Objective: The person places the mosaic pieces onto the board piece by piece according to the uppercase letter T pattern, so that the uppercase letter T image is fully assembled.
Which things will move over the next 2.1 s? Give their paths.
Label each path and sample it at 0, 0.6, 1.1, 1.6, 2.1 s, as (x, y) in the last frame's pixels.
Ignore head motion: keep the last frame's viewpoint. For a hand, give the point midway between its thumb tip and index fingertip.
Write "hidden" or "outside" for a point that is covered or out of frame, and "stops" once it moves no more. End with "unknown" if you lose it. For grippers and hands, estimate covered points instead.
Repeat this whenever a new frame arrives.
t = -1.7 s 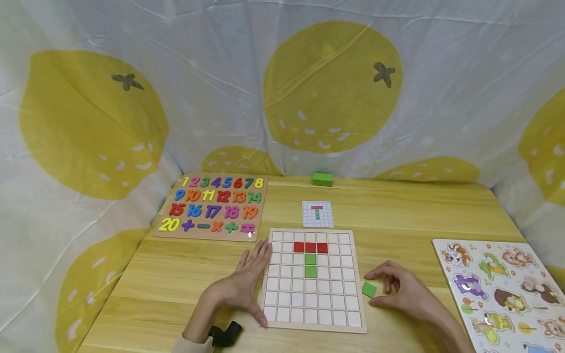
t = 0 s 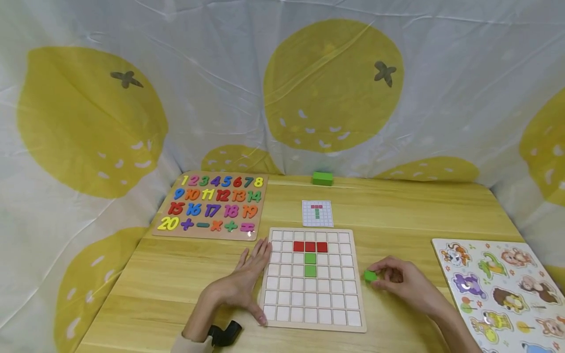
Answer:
green square mosaic tile: (370, 277) (320, 276) (312, 283) stops
right hand: (365, 279) (314, 280) (306, 287) stops

